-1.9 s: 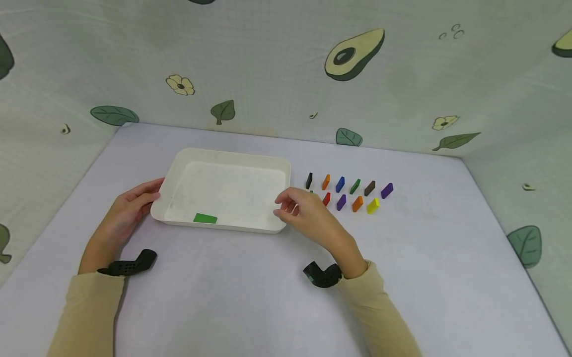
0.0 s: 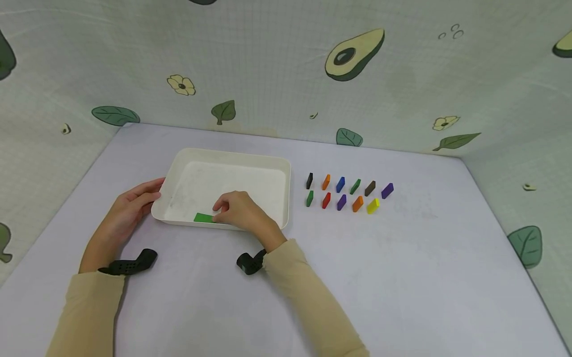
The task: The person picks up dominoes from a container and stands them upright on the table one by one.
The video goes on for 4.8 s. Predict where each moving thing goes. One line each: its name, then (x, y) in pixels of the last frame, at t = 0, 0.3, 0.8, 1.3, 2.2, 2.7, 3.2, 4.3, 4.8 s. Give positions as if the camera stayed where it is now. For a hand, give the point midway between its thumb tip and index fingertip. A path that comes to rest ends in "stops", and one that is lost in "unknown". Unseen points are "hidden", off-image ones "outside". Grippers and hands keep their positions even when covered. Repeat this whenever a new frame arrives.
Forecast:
green domino: (205, 218) (205, 218) (210, 215) (211, 214) (211, 212) (214, 215) (226, 210) (258, 198) (284, 191)
right hand: (211, 218) (210, 221) (216, 218) (219, 217) (218, 215) (219, 216) (231, 210) (266, 198) (294, 192)

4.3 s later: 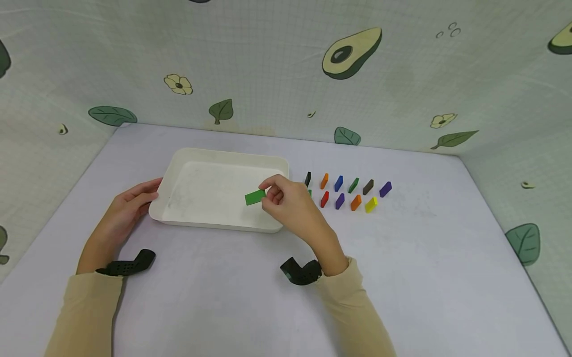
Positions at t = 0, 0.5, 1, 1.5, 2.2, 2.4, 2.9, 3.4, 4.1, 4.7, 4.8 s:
green domino: (256, 197) (281, 189) (316, 180) (352, 177) (384, 178) (387, 179) (396, 184) (397, 191) (394, 201) (391, 206) (391, 206)
right hand: (263, 197) (291, 190) (330, 181) (367, 177) (398, 177) (403, 178) (411, 182) (412, 189) (407, 198) (403, 204) (403, 204)

